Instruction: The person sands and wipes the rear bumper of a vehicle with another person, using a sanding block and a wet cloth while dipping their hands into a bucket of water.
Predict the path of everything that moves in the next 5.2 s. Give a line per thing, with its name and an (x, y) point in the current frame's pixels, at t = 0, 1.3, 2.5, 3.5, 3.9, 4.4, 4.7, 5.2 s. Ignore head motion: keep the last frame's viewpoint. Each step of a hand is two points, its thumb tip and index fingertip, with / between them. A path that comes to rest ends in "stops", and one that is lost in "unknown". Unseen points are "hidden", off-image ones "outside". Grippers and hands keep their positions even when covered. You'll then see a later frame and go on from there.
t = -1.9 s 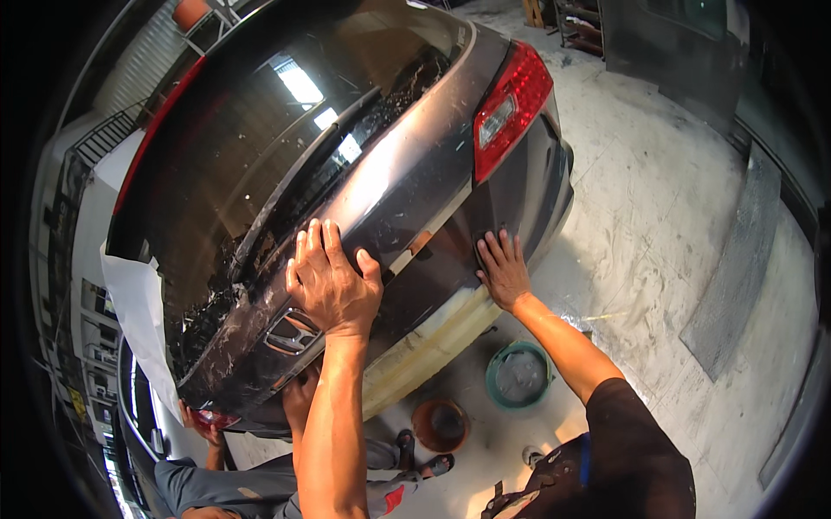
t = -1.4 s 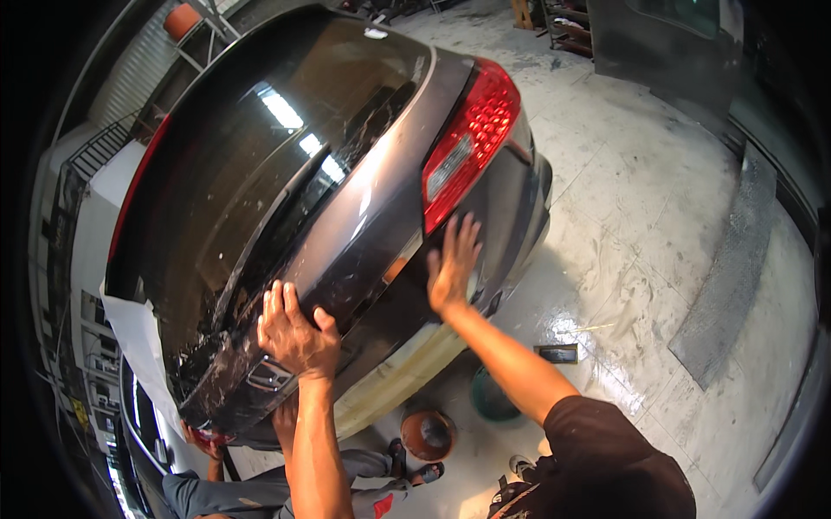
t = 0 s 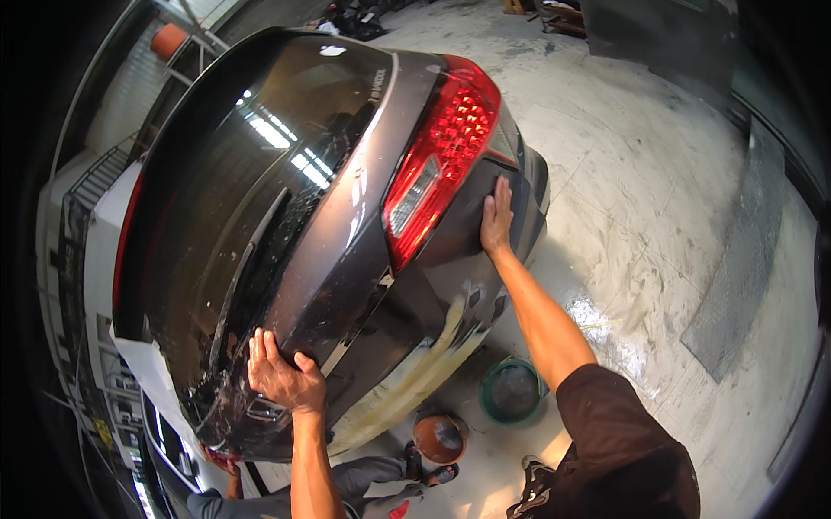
dark sandpaper block: hidden (516, 418) (505, 428) (509, 424) (528, 437) (535, 440) (540, 438) (526, 455)
wet gray cloth: hidden (480, 420) (500, 404) (322, 357) (318, 360) (328, 346) (299, 381) (294, 405)
left hand: (296, 352)/(265, 331) (539, 441)/(523, 437) (505, 427)/(500, 426) (513, 433)/(513, 422) (531, 444)/(525, 436) (539, 448)/(532, 440) (545, 445)/(536, 439) (532, 462)/(524, 457)
right hand: (487, 199)/(502, 180) (518, 410)/(515, 410) (497, 400)/(496, 401) (341, 371)/(317, 372) (335, 372)/(324, 376) (348, 356)/(335, 361) (315, 399)/(305, 402) (302, 419)/(287, 422)

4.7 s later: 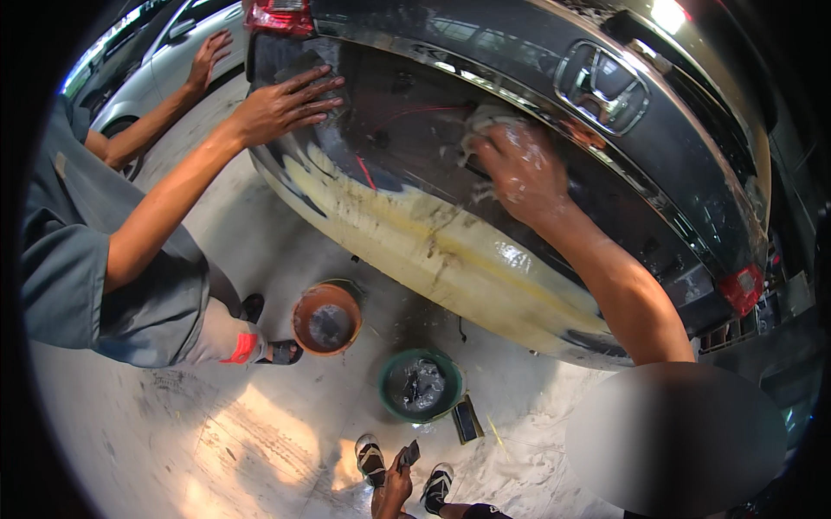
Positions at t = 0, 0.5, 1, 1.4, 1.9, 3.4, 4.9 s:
dark sandpaper block: (409, 454) (379, 448) (369, 447) (353, 457) (351, 458) (362, 448) (360, 444)
wet gray cloth: (486, 130) (433, 120) (365, 69) (495, 140) (369, 99) (413, 382) (478, 142)
left hand: (404, 464)/(403, 450) (376, 460)/(373, 446) (365, 456)/(364, 442) (350, 462)/(351, 450) (346, 465)/(345, 451) (362, 452)/(368, 448) (353, 452)/(368, 449)
right hand: (490, 162)/(480, 143) (439, 138)/(424, 109) (362, 96)/(356, 85) (487, 165)/(479, 149) (362, 132)/(351, 116) (405, 385)/(404, 386) (482, 163)/(456, 121)

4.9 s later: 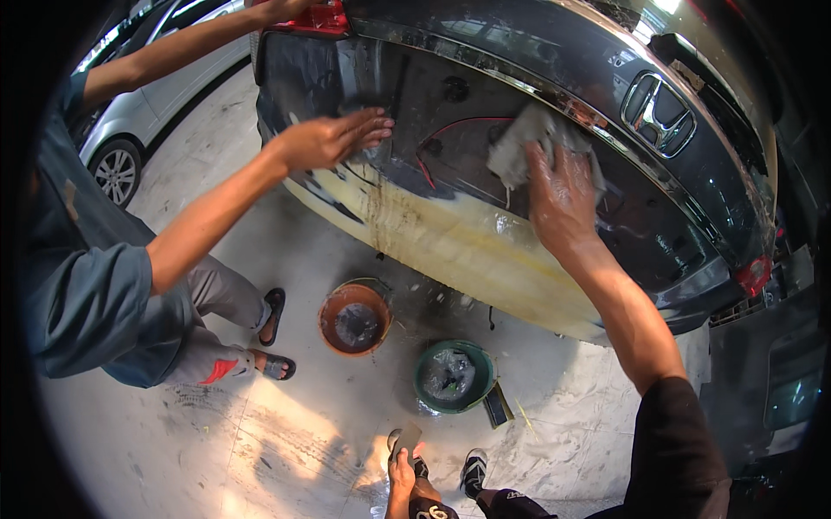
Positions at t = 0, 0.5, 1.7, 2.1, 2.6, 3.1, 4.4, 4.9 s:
dark sandpaper block: (408, 441) (405, 447) (407, 439) (407, 441) (394, 448) (390, 445) (417, 437) (418, 432)
wet gray cloth: (530, 145) (446, 110) (377, 99) (373, 139) (352, 113) (357, 72) (444, 379) (445, 384)
left hand: (403, 449)/(416, 445) (403, 457)/(412, 451) (402, 449)/(406, 441) (405, 453)/(405, 442) (394, 459)/(398, 448) (389, 454)/(394, 444) (419, 439)/(412, 430) (418, 433)/(411, 421)
right hand: (538, 169)/(517, 128) (486, 142)/(464, 103) (394, 106)/(382, 92) (377, 123)/(363, 115) (356, 115)/(345, 103) (379, 92)/(365, 78) (442, 398)/(439, 390) (448, 393)/(447, 384)

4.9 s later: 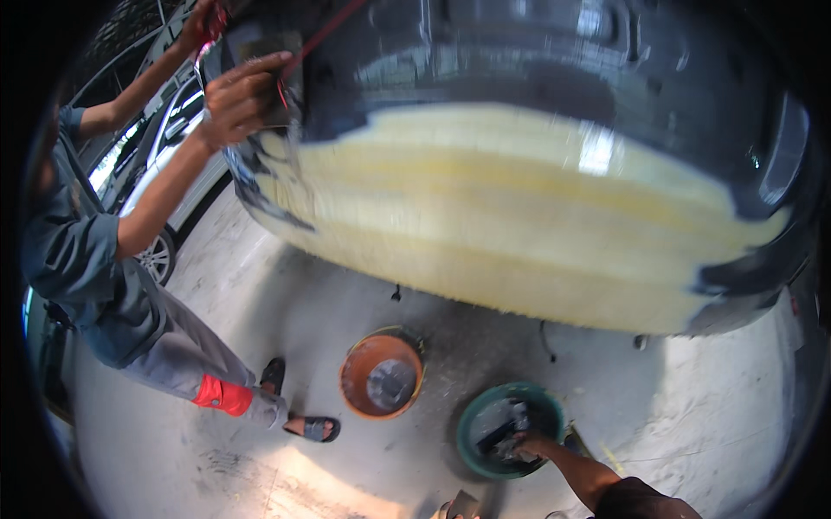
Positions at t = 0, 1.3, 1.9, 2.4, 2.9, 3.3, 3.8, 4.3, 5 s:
dark sandpaper block: (462, 506) (460, 8) hidden hidden hidden hidden hidden hidden hidden
wet gray cloth: (504, 441) hidden hidden (764, 66) stops
left hand: (462, 507)/(453, 493) (519, 10)/outside (532, 2)/outside outside outside outside outside (636, 16)/outside outside

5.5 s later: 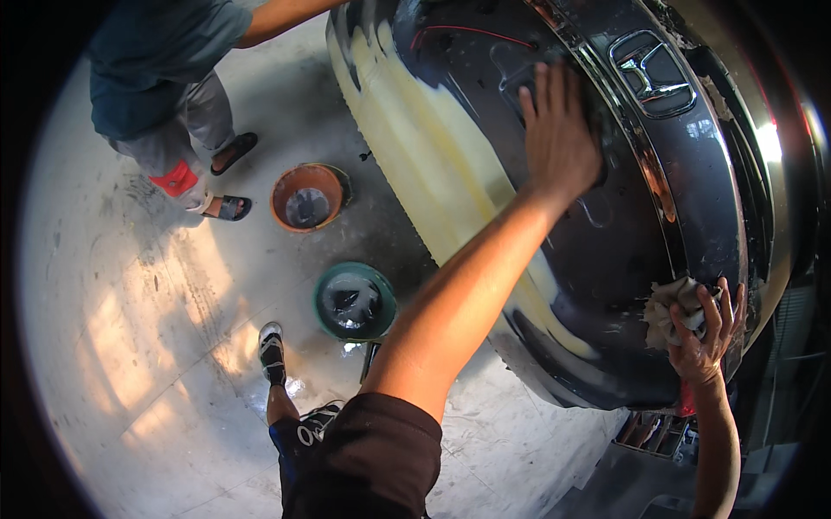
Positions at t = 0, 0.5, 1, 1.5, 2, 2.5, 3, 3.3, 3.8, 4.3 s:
left hand: (588, 103)/(562, 58) (616, 173)/(604, 124) (600, 142)/(571, 97) (589, 158)/(569, 114) (582, 151)/(569, 105) (623, 189)/(618, 137) (631, 210)/(626, 157) (632, 195)/(620, 139) (629, 172)/(618, 117) (645, 230)/(640, 178)

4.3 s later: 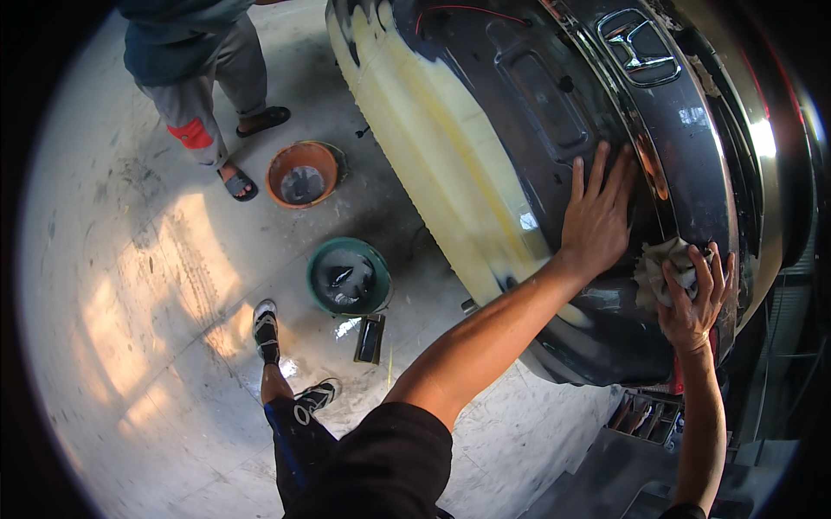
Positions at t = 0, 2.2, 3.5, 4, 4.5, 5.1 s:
wet gray cloth: (662, 271) (660, 265) (647, 116) (697, 219) (693, 239) (692, 235)
left hand: (634, 197)/(628, 147) (627, 248)/(632, 204) (598, 154)/(601, 110) (589, 184)/(602, 150) (591, 177)/(586, 135) (562, 109)/(542, 71)
right hand: (670, 288)/(665, 264) (664, 284)/(660, 261) (683, 107)/(680, 79) (704, 233)/(702, 211) (689, 259)/(694, 229) (686, 257)/(693, 224)

